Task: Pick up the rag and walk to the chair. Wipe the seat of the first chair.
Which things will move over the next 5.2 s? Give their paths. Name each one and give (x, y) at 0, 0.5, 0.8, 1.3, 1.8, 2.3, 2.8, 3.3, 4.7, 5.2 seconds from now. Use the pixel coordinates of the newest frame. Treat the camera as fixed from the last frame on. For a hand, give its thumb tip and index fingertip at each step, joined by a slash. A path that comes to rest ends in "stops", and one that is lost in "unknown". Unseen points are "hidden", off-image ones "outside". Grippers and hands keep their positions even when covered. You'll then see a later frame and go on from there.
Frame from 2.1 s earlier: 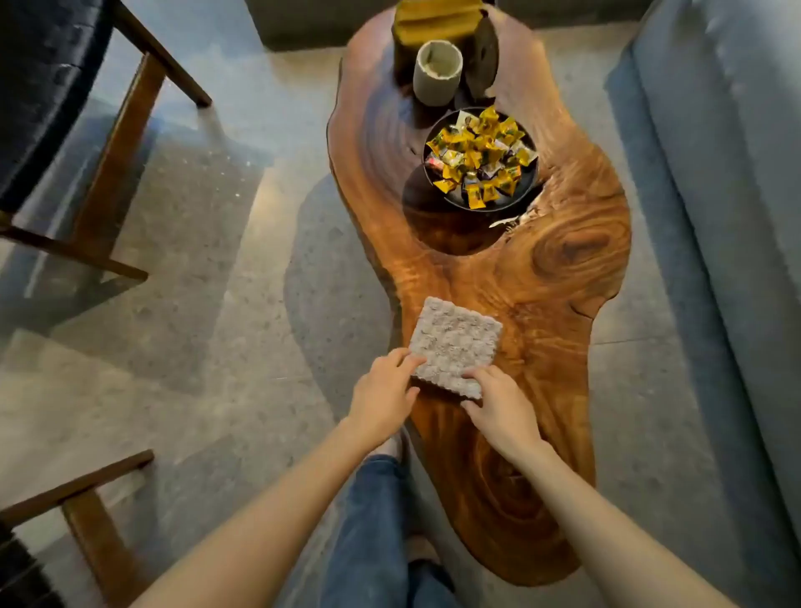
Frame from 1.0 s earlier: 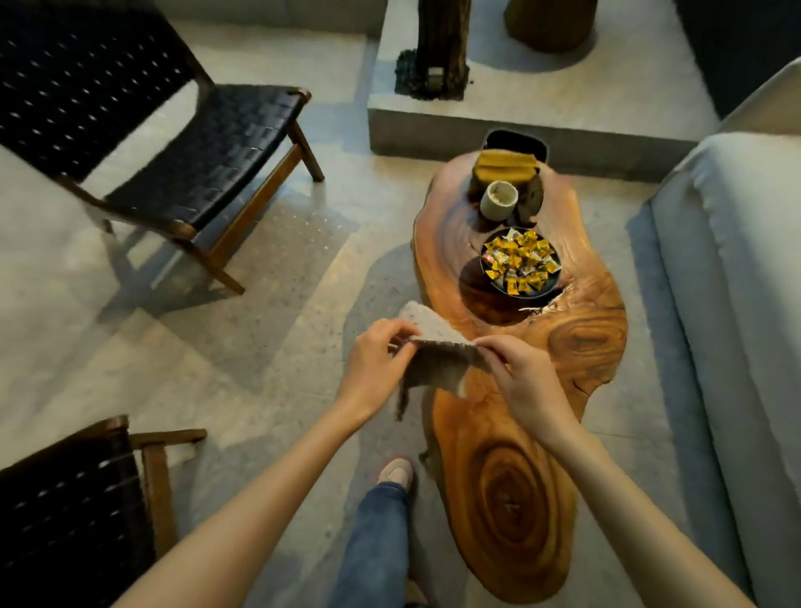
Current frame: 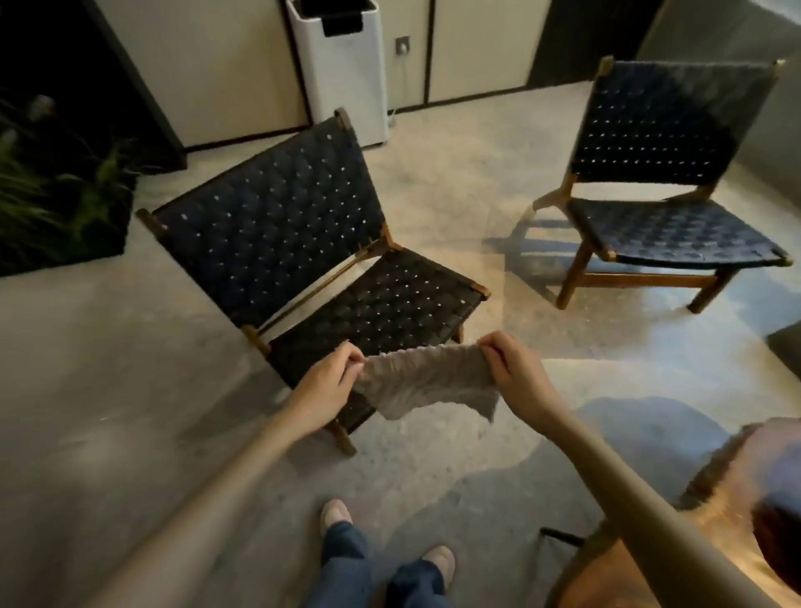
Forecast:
light grey textured rag: (428, 379) (321, 414) (345, 413) (345, 368) (351, 373) (353, 372) (339, 378) (322, 390) (289, 355) (317, 397)
left hand: (362, 362)/(369, 361) (285, 391)/(275, 406) (305, 377)/(306, 378) (305, 341)/(308, 336) (325, 375)/(330, 370) (324, 380)/(322, 368) (315, 381)/(306, 366) (288, 388)/(277, 375) (274, 371)/(265, 362) (290, 378)/(277, 367)
right hand: (481, 344)/(469, 349) (376, 354)/(369, 360) (377, 342)/(376, 346) (371, 319)/(369, 317) (393, 343)/(385, 343) (384, 350)/(396, 340) (342, 358)/(345, 357) (307, 392)/(300, 374) (280, 360)/(269, 353) (311, 406)/(298, 394)

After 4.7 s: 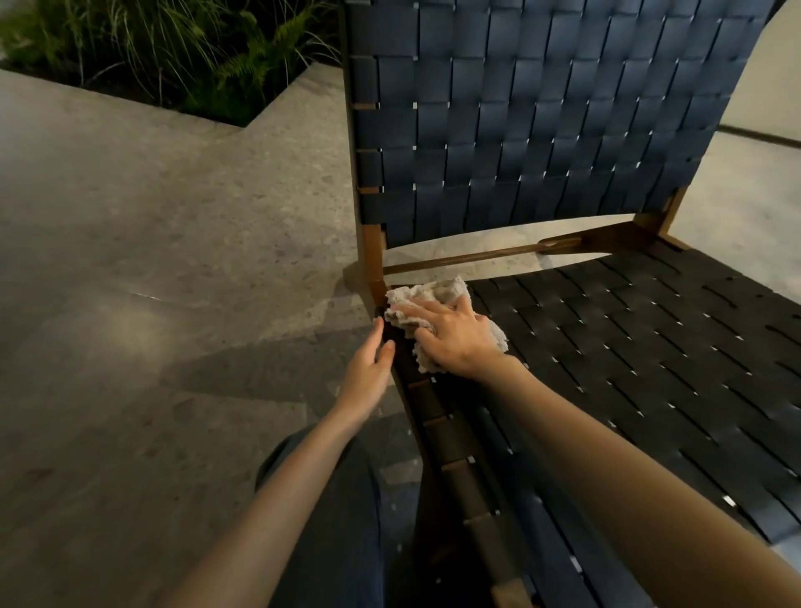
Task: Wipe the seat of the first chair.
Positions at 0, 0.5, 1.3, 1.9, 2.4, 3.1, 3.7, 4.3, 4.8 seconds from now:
light grey textured rag: (441, 323) (511, 474) (481, 446) (417, 303) (441, 310) (553, 492) (598, 552) (574, 527) (474, 340)
left hand: (393, 339)/(381, 315) (428, 376)/(406, 334) (384, 359)/(378, 328) (387, 322)/(379, 301) (409, 320)/(395, 294) (478, 356)/(462, 320) (475, 362)/(471, 338) (459, 344)/(458, 324) (417, 313)/(413, 286)
right hand: (414, 325)/(396, 301) (479, 497)/(445, 430) (437, 412)/(433, 365) (385, 284)/(393, 272) (410, 294)/(415, 279) (515, 470)/(500, 420) (557, 525)/(535, 464) (533, 500)/(509, 440) (444, 317)/(441, 294)

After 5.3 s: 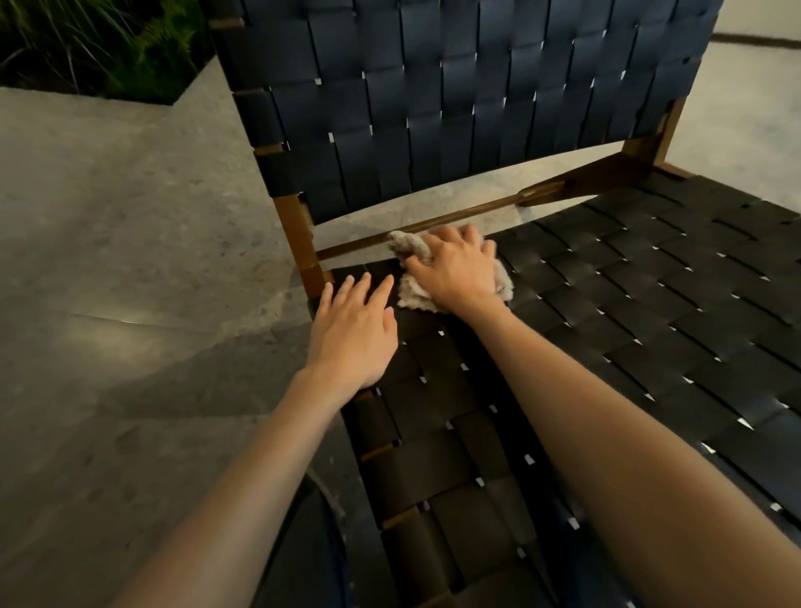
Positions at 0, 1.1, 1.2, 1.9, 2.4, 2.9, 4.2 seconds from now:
light grey textured rag: (447, 270) (466, 320) (483, 343) (696, 547) (717, 591) (626, 422) (548, 257)
left hand: (388, 299)/(385, 262) (393, 305)/(391, 275) (398, 312)/(390, 280) (489, 381)/(469, 334) (506, 382)/(482, 333) (508, 357)/(488, 313) (488, 293)/(471, 255)
right hand: (411, 254)/(419, 237) (429, 304)/(424, 273) (444, 329)/(436, 295) (641, 506)/(620, 453) (697, 560)/(658, 495) (580, 386)/(577, 345) (518, 241)/(514, 223)

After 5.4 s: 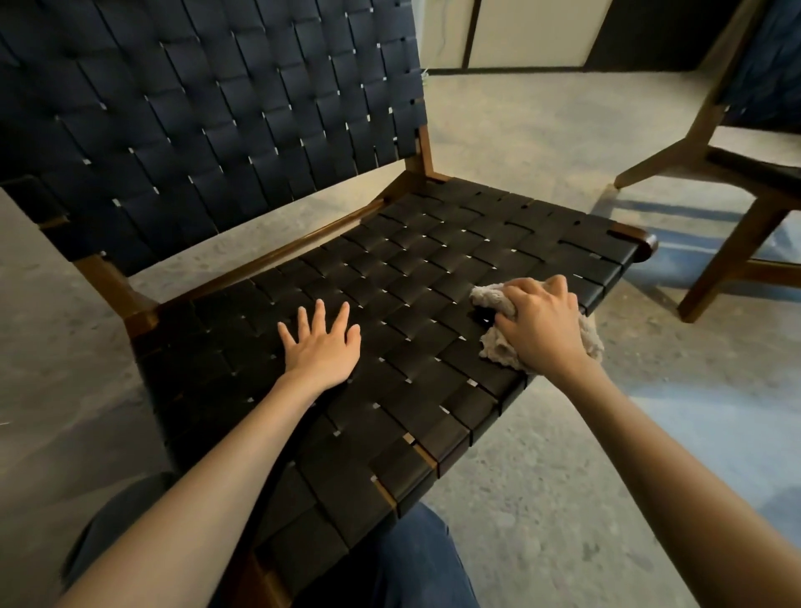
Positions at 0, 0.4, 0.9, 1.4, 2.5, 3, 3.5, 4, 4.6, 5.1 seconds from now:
light grey textured rag: (532, 326) (432, 294) (369, 239) (379, 258) (502, 278) (395, 229) (439, 195) (475, 201) (606, 245) (558, 245)
left hand: (356, 324)/(343, 299) (366, 300)/(338, 272) (349, 279)/(329, 254) (349, 279)/(329, 256) (399, 270)/(396, 249) (382, 254)/(368, 232) (390, 239)/(388, 215) (402, 243)/(409, 228) (456, 266)/(449, 242) (450, 264)/(452, 242)
right hand: (499, 306)/(499, 293) (402, 284)/(392, 266) (344, 229)/(342, 219) (353, 256)/(344, 243) (470, 268)/(462, 250) (371, 224)/(366, 209) (416, 187)/(420, 180) (452, 193)/(458, 186) (586, 230)/(595, 217) (527, 236)/(528, 213)

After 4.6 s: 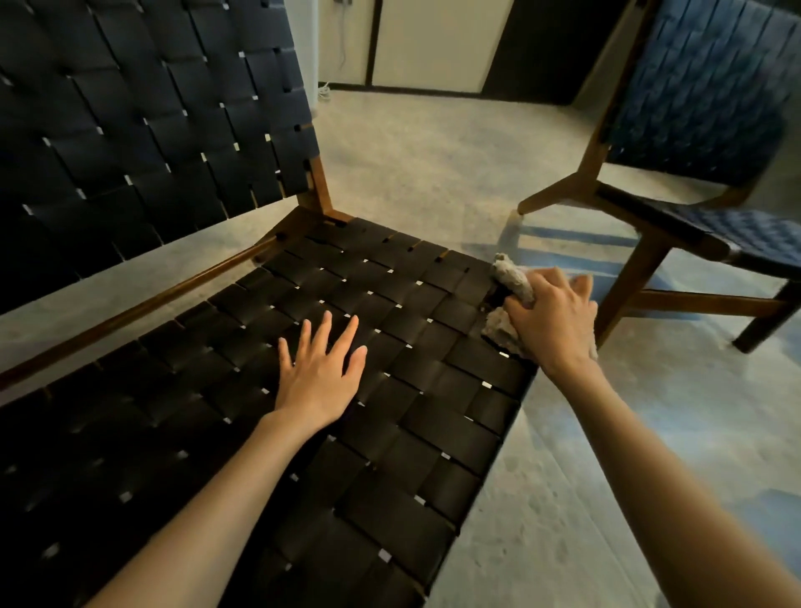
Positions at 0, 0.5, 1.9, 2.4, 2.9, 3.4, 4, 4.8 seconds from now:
light grey textured rag: (532, 311) (480, 311) (344, 243) (261, 303) (3, 460) outside (154, 435) (318, 304)
left hand: (361, 345)/(352, 310) (353, 341)/(355, 309) (262, 316)/(265, 287) (119, 369)/(117, 324) outside outside (23, 521)/(1, 469) (200, 383)/(202, 350)
right hand: (510, 295)/(517, 278) (445, 301)/(444, 271) (314, 233)/(317, 220) (228, 296)/(221, 282) outside outside (97, 442)/(102, 401) (281, 301)/(291, 284)

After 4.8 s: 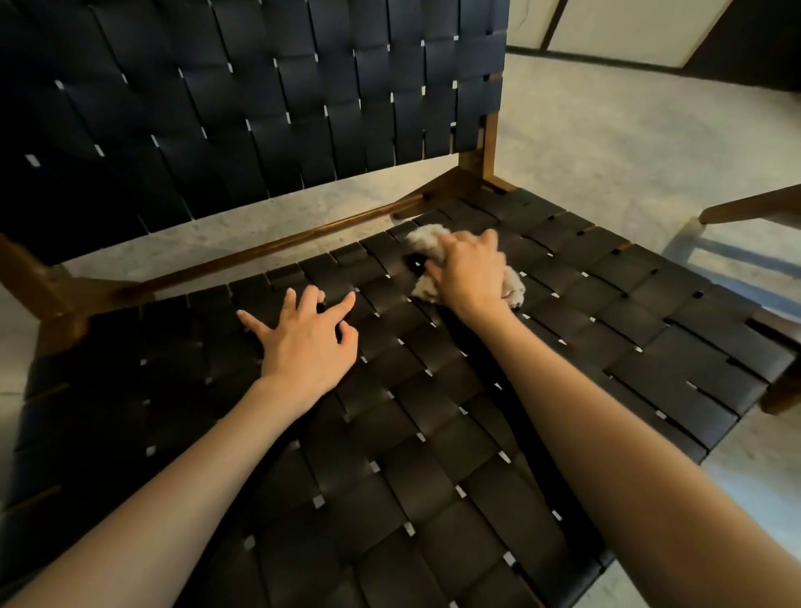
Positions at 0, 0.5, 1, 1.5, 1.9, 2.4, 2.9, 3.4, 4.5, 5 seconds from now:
light grey textured rag: (463, 270) (550, 231) (507, 282) (557, 276) (569, 327) (508, 359) (278, 459) outside (447, 581) (649, 390)
left hand: (346, 317)/(351, 287) (356, 313)/(351, 285) (357, 317)/(349, 286) (374, 319)/(363, 284) (383, 350)/(377, 309) (337, 407)/(349, 364) (130, 469)/(145, 413) (28, 545)/(78, 468) (337, 514)/(348, 444) (502, 441)/(501, 385)
right hand: (429, 258)/(441, 244) (523, 214)/(528, 204) (474, 274)/(476, 255) (519, 263)/(528, 251) (526, 310)/(537, 296) (464, 337)/(474, 342) (215, 442)/(231, 429) outside/(90, 604) (373, 565)/(385, 510) (593, 367)/(595, 343)

